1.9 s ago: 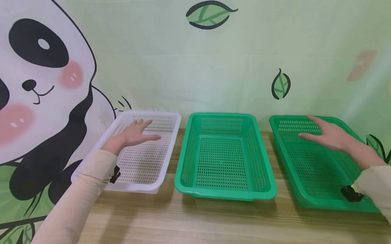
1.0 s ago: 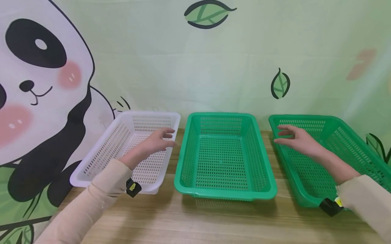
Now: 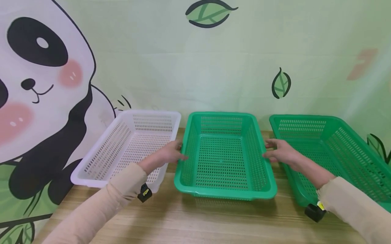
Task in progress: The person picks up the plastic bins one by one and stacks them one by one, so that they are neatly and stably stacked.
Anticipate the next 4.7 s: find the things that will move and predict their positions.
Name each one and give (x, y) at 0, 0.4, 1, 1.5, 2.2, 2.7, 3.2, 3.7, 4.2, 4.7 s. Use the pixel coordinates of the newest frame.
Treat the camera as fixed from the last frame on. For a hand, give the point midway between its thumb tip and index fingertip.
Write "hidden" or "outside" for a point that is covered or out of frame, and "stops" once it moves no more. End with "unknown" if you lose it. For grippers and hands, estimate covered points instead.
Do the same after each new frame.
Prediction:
green perforated plastic bin: (224, 157) (224, 156) (222, 153) (214, 144) (191, 135) (169, 133) (153, 131) (135, 132) (126, 132) (127, 135)
left hand: (186, 149) (185, 151) (180, 144) (169, 135) (146, 124) (126, 123) (112, 122) (97, 122) (87, 122) (88, 127)
right hand: (256, 145) (256, 148) (257, 144) (253, 135) (235, 127) (210, 127) (194, 127) (179, 127) (171, 127) (170, 132)

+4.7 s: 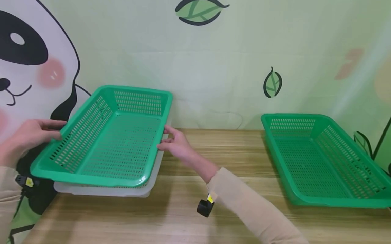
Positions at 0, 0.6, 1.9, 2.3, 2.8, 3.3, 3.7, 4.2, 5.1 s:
green perforated plastic bin: (115, 138) (119, 144) (123, 153) (123, 153) (123, 153) (125, 153) (131, 153) (142, 153) (164, 153)
white perforated plastic bin: (105, 190) (105, 190) (105, 190) (105, 190) (108, 196) (112, 196) (118, 196) (131, 195) (156, 196)
left hand: (73, 129) (80, 136) (88, 139) (87, 143) (88, 147) (91, 148) (97, 148) (107, 148) (128, 148)
right hand: (161, 133) (163, 138) (162, 143) (163, 146) (162, 149) (164, 149) (170, 149) (181, 149) (203, 150)

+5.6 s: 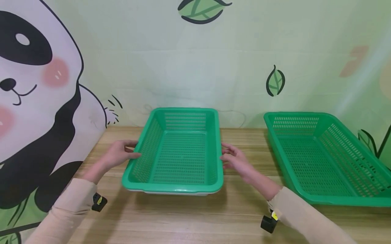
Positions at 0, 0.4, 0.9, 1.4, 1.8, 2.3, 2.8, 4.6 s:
green perforated plastic bin: (179, 151) (185, 151) (189, 151) stops
white perforated plastic bin: (173, 193) (182, 192) (186, 193) (182, 192) stops
left hand: (142, 146) (149, 146) (153, 146) (158, 134) (195, 135) (237, 143) (260, 151) (278, 163)
right hand: (217, 148) (224, 148) (227, 148) (232, 146) (246, 140) (274, 133) (302, 129) unknown

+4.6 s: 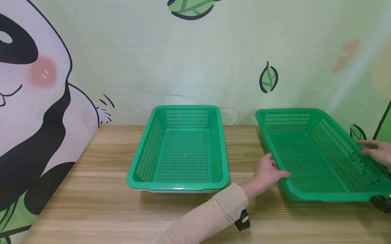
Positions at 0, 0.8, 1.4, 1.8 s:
green perforated plastic bin: (313, 155) (300, 149) (284, 145) (272, 139)
left hand: (272, 159) (261, 153) (241, 144) (224, 137)

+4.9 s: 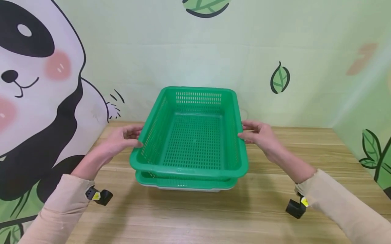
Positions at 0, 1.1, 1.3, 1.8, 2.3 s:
green perforated plastic bin: (194, 134) (191, 144) stops
left hand: (146, 135) (147, 143) (148, 142) (151, 144) (152, 144)
right hand: (234, 128) (229, 137) (228, 140) stops

